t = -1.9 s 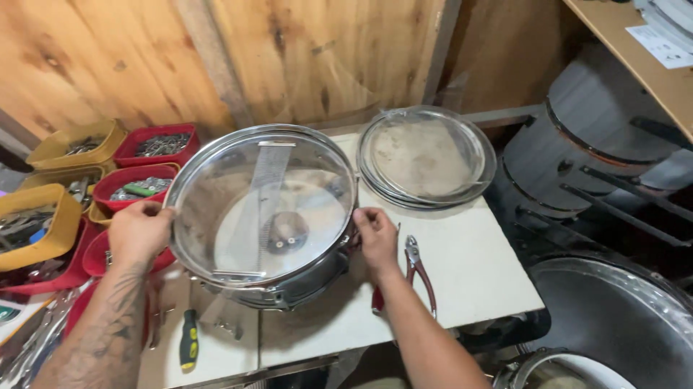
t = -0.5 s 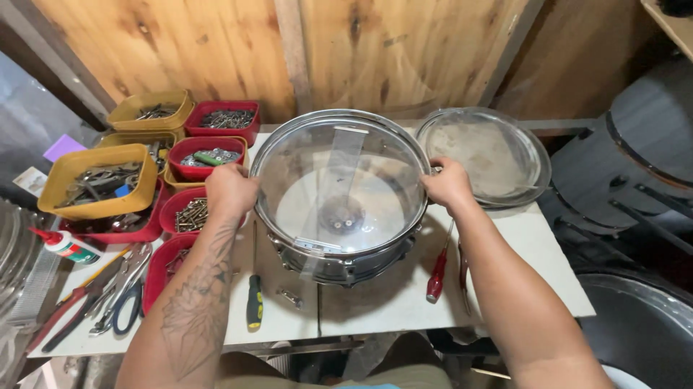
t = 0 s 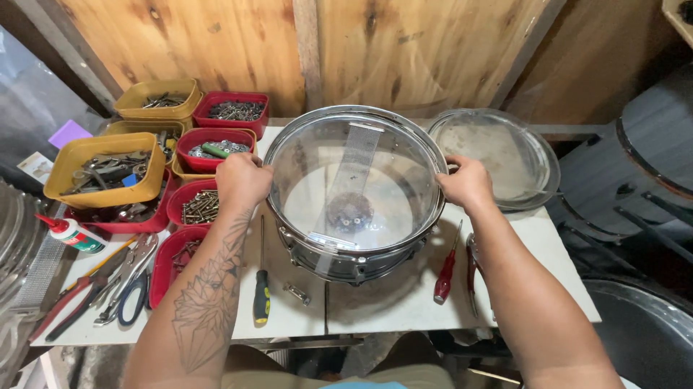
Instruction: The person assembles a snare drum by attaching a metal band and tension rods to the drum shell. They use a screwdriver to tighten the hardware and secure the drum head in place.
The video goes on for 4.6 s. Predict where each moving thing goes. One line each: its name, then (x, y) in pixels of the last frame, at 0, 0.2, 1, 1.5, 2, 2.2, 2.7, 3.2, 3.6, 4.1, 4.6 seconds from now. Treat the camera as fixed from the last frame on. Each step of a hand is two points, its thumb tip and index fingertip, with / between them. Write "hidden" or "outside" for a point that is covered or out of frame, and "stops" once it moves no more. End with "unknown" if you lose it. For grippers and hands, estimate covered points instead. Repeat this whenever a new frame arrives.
left hand: (265, 172)/(263, 169) (266, 174)/(263, 171) (264, 173)/(258, 171) (271, 185)/(268, 201) (273, 182)/(270, 194) (275, 183)/(269, 195) (272, 139)/(256, 158) (278, 134)/(258, 156) (282, 126)/(266, 142) (289, 118)/(270, 140) (289, 120)/(268, 142)
right hand: (440, 176)/(441, 161) (438, 174)/(440, 160) (433, 173)/(440, 160) (425, 195)/(442, 215) (429, 195)/(433, 212) (429, 191)/(435, 213) (432, 139)/(444, 157) (430, 130)/(443, 152) (424, 129)/(435, 145) (380, 106)/(391, 117) (380, 103)/(391, 115)

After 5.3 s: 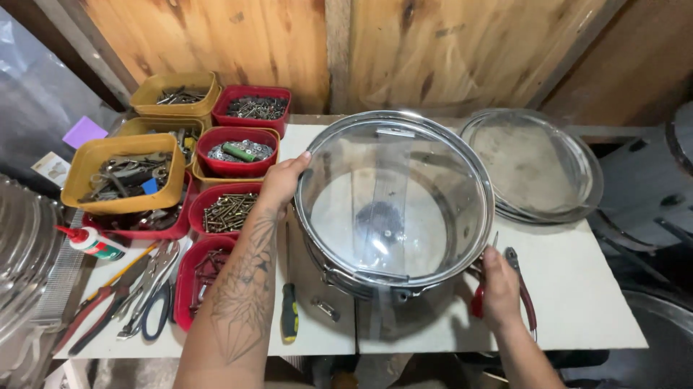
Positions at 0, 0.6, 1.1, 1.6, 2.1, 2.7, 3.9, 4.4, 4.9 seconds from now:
chrome snare drum with clear head: (392, 205) (399, 211) (400, 210) (400, 213) (419, 225) (421, 220) (405, 222) stops
left hand: (308, 156)/(312, 164) (310, 198)/(297, 180) (310, 183)/(304, 170) (298, 205)/(286, 198) (398, 294)/(388, 304) (393, 300)/(393, 304) (394, 305)/(386, 297) (393, 305)/(388, 301) (394, 314)/(392, 306)
right hand: (488, 251)/(475, 244) (485, 223)/(495, 209) (480, 230)/(493, 220) (495, 253)/(502, 243) (443, 306)/(458, 282) (446, 306)/(455, 282) (420, 302)/(398, 276) (407, 304)/(395, 277) (407, 303)/(396, 278)

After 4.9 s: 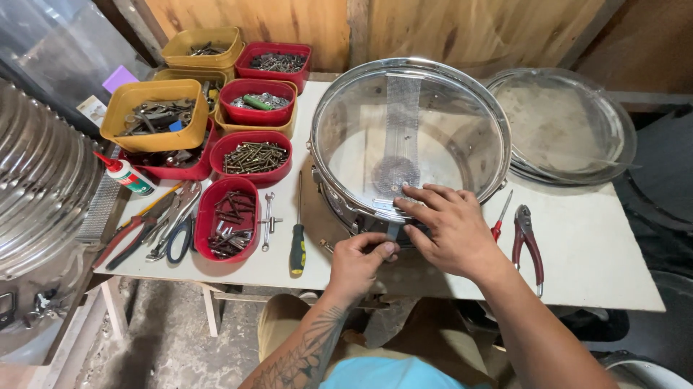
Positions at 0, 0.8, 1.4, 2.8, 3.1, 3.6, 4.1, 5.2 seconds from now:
left hand: (394, 245)/(392, 238) (390, 237)/(389, 235) (390, 240)/(389, 242) (388, 245)/(389, 243) (388, 243)/(388, 244) (349, 188)/(314, 174) (351, 181)/(310, 155) (345, 179)/(303, 162)

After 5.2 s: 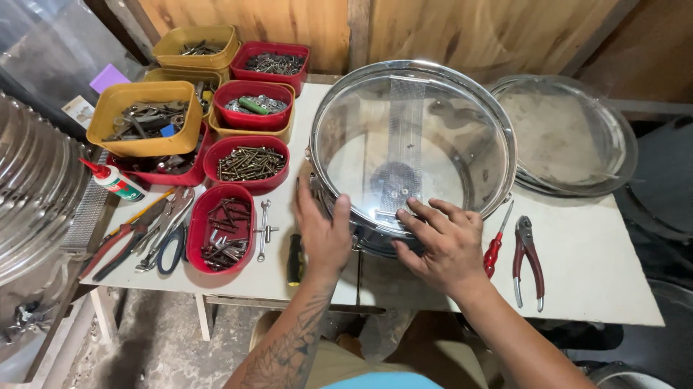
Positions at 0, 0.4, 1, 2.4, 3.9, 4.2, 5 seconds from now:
small metal strap clamp: (328, 263) (328, 263) (328, 263) (367, 307) (382, 280) stops
left hand: (348, 195)/(302, 174) (389, 261)/(382, 253) (315, 276)/(311, 268) (360, 314)/(365, 298) (372, 281)/(363, 277) (371, 280)/(362, 276) (369, 273)/(359, 266)
right hand: (397, 241)/(399, 215) (398, 241)/(399, 217) (397, 245)/(401, 216) (400, 256)/(394, 257) (391, 262)/(393, 251) stops

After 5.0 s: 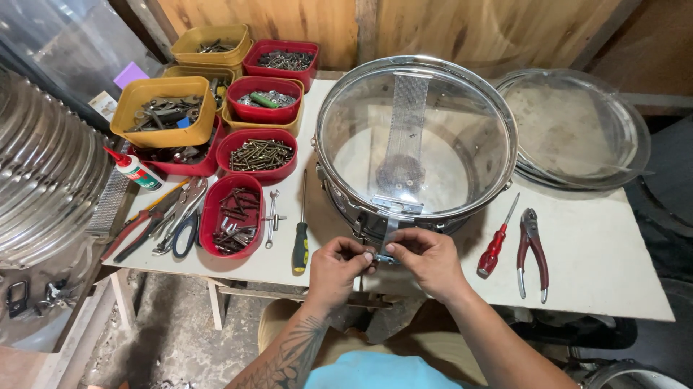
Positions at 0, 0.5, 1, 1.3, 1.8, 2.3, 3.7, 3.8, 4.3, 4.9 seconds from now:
small metal strap clamp: (382, 258) (384, 257) (381, 257) (381, 257) (383, 256) (379, 252) (383, 248) (383, 247) stops
left hand: (370, 257)/(361, 251) (372, 254)/(360, 250) (371, 256)/(356, 255) (371, 256)/(356, 256) (372, 253)/(362, 251) (386, 260)/(383, 264) stops
right hand: (387, 247)/(392, 236) (386, 249)/(392, 239) (388, 248)/(388, 245) (387, 251)/(388, 251) (389, 250)/(390, 248) (389, 250)/(389, 242) stops

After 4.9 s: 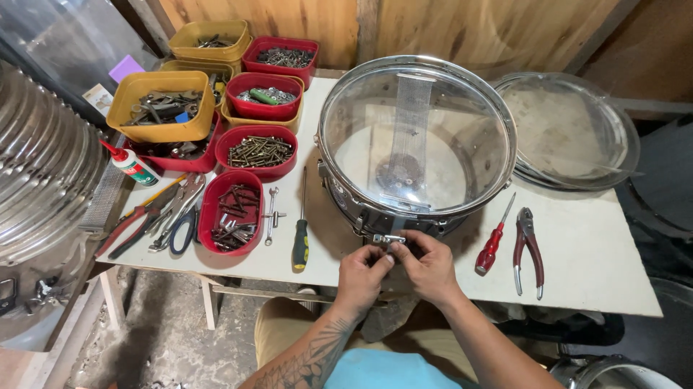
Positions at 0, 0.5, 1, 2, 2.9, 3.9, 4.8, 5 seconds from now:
small metal strap clamp: (389, 239) (393, 235) (394, 235) (402, 228) (403, 229) (393, 221) stops
left hand: (392, 260)/(388, 259) (380, 241)/(376, 230) (386, 243)/(387, 242) (388, 235)/(386, 230) (390, 233)/(385, 234) stops
right hand: (391, 244)/(394, 235) (392, 241)/(396, 235) (392, 240)/(400, 231) (419, 232)/(421, 230) (426, 246)/(427, 243) (432, 219)/(397, 201) (425, 233)/(404, 205) (411, 225)/(404, 204)

